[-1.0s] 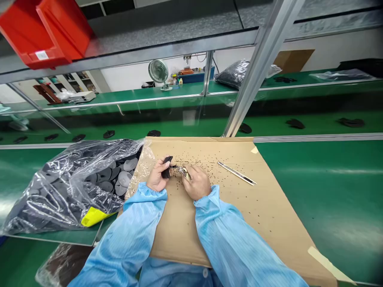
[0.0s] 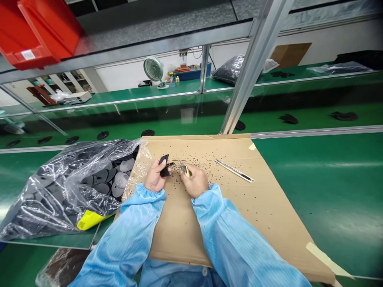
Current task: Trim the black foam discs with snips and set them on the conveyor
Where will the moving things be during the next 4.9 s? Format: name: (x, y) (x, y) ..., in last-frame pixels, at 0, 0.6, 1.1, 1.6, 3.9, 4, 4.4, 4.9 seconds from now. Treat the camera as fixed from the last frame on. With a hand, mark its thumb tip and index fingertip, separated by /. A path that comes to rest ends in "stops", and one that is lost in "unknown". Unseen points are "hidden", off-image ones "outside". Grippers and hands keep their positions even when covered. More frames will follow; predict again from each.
snips with cream handles: (186, 169) (181, 173) (177, 177) (177, 179) (178, 151) (180, 156) (190, 174) (193, 168)
black curved foam piece: (164, 165) (164, 165) (166, 170) (166, 172) hidden (167, 161) (172, 167) (180, 178)
flat black foam disc: hidden hidden hidden hidden (164, 149) (167, 154) (179, 173) (172, 165)
left hand: (168, 161)/(165, 158) (164, 157)/(165, 157) (168, 160)/(170, 161) (170, 163)/(172, 163) unknown
right hand: (183, 171)/(179, 169) (181, 175)/(176, 171) (178, 179)/(173, 172) (179, 181)/(173, 180) (158, 157)/(164, 150) unknown

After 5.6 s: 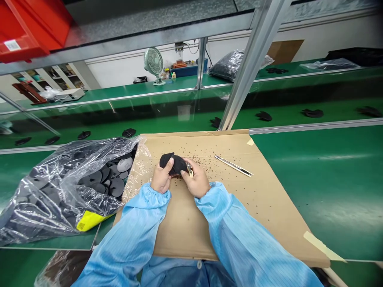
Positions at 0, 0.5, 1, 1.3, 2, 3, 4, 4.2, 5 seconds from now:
snips with cream handles: (190, 170) (193, 168) (197, 164) (199, 163) (192, 170) (199, 164) (197, 163) (195, 163) (191, 167)
black curved foam piece: (174, 167) (177, 167) (178, 168) (179, 169) (177, 167) (157, 126) (154, 128) stops
black curved foam piece: (215, 123) (215, 123) (215, 123) (215, 123) (215, 123) (215, 123) (224, 139) (228, 145) (164, 161)
flat black foam disc: (173, 163) (177, 164) (179, 166) (180, 166) (178, 165) (162, 125) hidden hidden hidden
left hand: (175, 160)/(174, 157) (180, 164)/(179, 158) (181, 167)/(182, 160) (183, 168)/(184, 161) (178, 164)/(180, 163) (165, 128)/(162, 122) unknown
right hand: (183, 170)/(181, 160) (185, 167)/(184, 160) (185, 165)/(185, 160) (185, 166)/(188, 162) (184, 167)/(181, 166) (194, 160)/(192, 161) (190, 163)/(196, 158) (187, 164)/(193, 157) (180, 169)/(184, 161)

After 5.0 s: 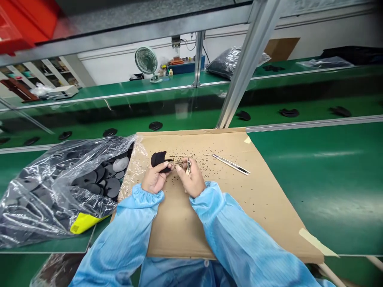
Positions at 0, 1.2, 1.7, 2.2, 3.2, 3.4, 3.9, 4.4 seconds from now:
snips with cream handles: (188, 167) (179, 169) (181, 171) (181, 172) (186, 168) (188, 166) (188, 165) (179, 174)
black curved foam piece: (160, 161) (164, 161) (163, 161) (162, 160) (163, 160) (161, 156) (165, 159) (166, 166)
right hand: (177, 169)/(180, 161) (181, 174)/(176, 164) (177, 175)/(174, 173) (176, 176)/(173, 170) (176, 173)/(175, 167) (179, 171)/(178, 164) (181, 167)/(181, 156) (178, 177)/(173, 165)

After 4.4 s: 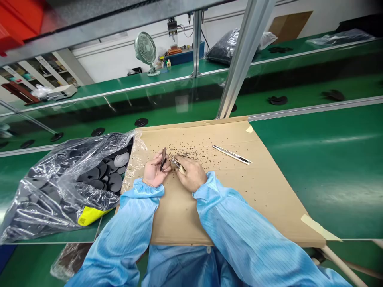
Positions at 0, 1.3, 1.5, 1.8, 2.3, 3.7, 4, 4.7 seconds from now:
snips with cream handles: (179, 167) (176, 173) (179, 169) (187, 161) (187, 161) hidden (143, 140) (194, 152)
black curved foam piece: (163, 159) (163, 168) (154, 163) (147, 163) (145, 164) hidden hidden (180, 161)
flat black foam disc: hidden hidden hidden hidden hidden (112, 156) (131, 142) (176, 158)
left hand: (163, 154)/(166, 148) (171, 157)/(172, 156) (160, 152)/(165, 156) (152, 150)/(157, 158) (148, 150)/(156, 159) unknown
right hand: (178, 169)/(173, 157) (181, 176)/(173, 173) (176, 172)/(171, 170) (181, 160)/(179, 156) (185, 157)/(179, 156) (118, 162)/(118, 162) (134, 145)/(133, 140) (184, 153)/(186, 149)

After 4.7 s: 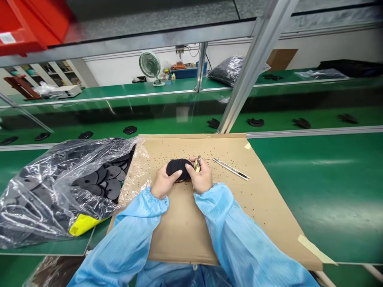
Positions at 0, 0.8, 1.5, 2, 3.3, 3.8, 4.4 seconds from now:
snips with cream handles: (197, 164) (194, 168) (192, 170) (189, 175) (204, 166) (197, 168) (181, 174)
black curved foam piece: (180, 171) (177, 173) (174, 168) (175, 170) (157, 128) stops
black curved foam piece: (214, 124) (214, 124) (214, 124) (214, 124) (213, 120) (182, 144) (163, 174)
left hand: (182, 171)/(178, 162) (182, 172)/(182, 165) (177, 168)/(176, 163) (177, 169)/(178, 168) (204, 126)/(200, 118) (174, 143)/(168, 141) (163, 167)/(160, 160)
right hand: (187, 164)/(189, 161) (182, 170)/(185, 163) (182, 171)/(181, 166) (182, 172)/(179, 172) (200, 160)/(197, 163) (189, 164)/(195, 158) (178, 176)/(175, 166)

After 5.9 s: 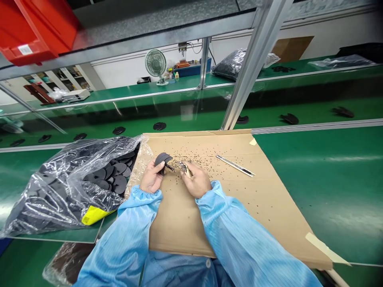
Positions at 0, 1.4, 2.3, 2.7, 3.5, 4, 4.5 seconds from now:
snips with cream handles: (186, 169) (175, 180) (178, 179) (194, 167) hidden hidden hidden
black curved foam piece: (163, 162) (164, 172) (160, 172) (165, 160) hidden hidden (168, 165)
left hand: (166, 163)/(162, 158) (169, 163)/(170, 163) (164, 161)/(168, 161) (163, 156)/(163, 156) unknown
right hand: (183, 172)/(179, 164) (176, 183)/(171, 178) (176, 182)/(170, 177) (190, 161)/(187, 162) (117, 181)/(112, 183) unknown

